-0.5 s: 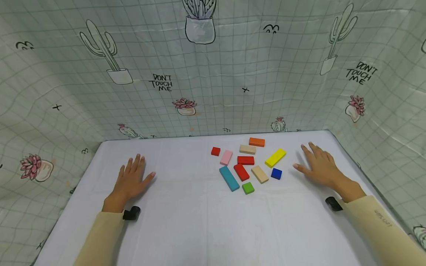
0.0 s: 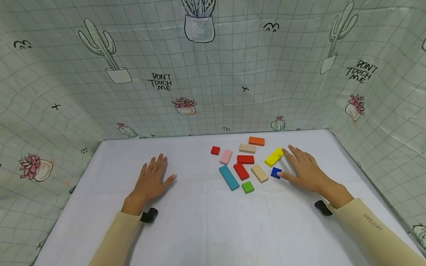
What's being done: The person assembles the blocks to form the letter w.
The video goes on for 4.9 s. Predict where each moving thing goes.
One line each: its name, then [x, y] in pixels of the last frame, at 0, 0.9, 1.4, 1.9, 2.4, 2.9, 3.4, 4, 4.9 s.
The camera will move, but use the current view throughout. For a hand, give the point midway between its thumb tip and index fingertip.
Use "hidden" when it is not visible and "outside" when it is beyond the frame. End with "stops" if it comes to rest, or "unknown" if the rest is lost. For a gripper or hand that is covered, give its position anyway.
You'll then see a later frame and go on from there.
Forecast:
long light blue block: [229, 178] [229, 178] [229, 178] [229, 178] [229, 178] [229, 178] [229, 179] [229, 181] [200, 177]
left hand: [173, 166] [210, 172] [223, 176] [229, 180] [230, 181] [231, 181] [232, 181] [233, 182] [205, 178]
right hand: [281, 162] [263, 171] [261, 174] stops

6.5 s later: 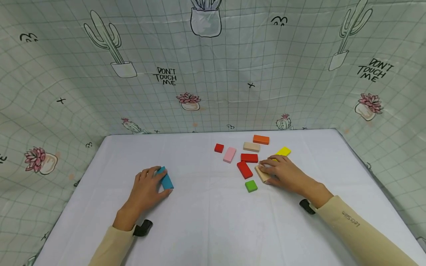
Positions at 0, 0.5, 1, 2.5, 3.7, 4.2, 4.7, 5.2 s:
plain wooden block: [262, 174] [262, 173] [262, 172] [211, 164] [179, 159] [174, 159] [169, 158] [166, 159]
right hand: [263, 174] [264, 174] [264, 172] [213, 164] [182, 160] [175, 159] [171, 159] [169, 158]

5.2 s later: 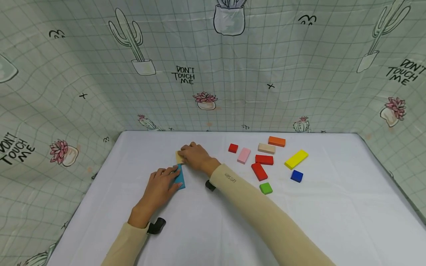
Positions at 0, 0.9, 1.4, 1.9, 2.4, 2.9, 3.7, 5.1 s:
green square block: [266, 188] [266, 188] [266, 188] [266, 188] [266, 188] [266, 188] [267, 189] [243, 189]
right hand: [182, 156] [179, 156] [193, 160] [219, 169] [250, 172] [265, 184] [268, 190] [244, 189]

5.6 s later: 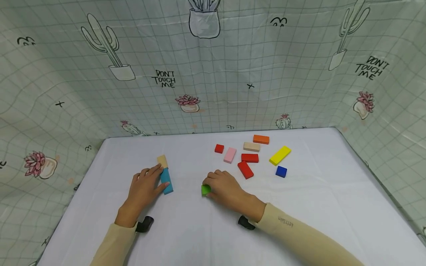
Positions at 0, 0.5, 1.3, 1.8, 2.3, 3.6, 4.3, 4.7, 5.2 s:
green square block: [206, 190] [190, 191] [180, 193] stops
right hand: [208, 189] [192, 190] [182, 192] [179, 191] [179, 191] [229, 156] stops

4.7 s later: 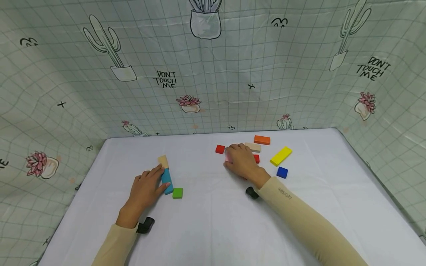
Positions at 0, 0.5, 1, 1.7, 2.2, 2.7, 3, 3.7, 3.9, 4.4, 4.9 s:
pink block: [229, 156] [229, 158] [217, 167] [195, 178] [189, 180] stops
right hand: [227, 156] [228, 157] [217, 166] [195, 176] [190, 178] [188, 179] [187, 179] [196, 175] [206, 172] [228, 169] [241, 170]

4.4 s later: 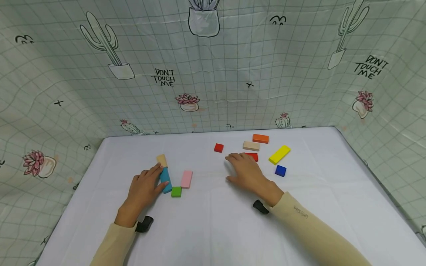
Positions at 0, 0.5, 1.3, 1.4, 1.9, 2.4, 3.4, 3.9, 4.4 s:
red rectangular block: [245, 169] [245, 169] [245, 171] [246, 172] [247, 175] [245, 175] [215, 165] [205, 162] [197, 162]
right hand: [227, 167] [240, 169] [245, 172] [245, 172] [247, 175] [244, 174] [215, 164] [206, 161] [199, 161]

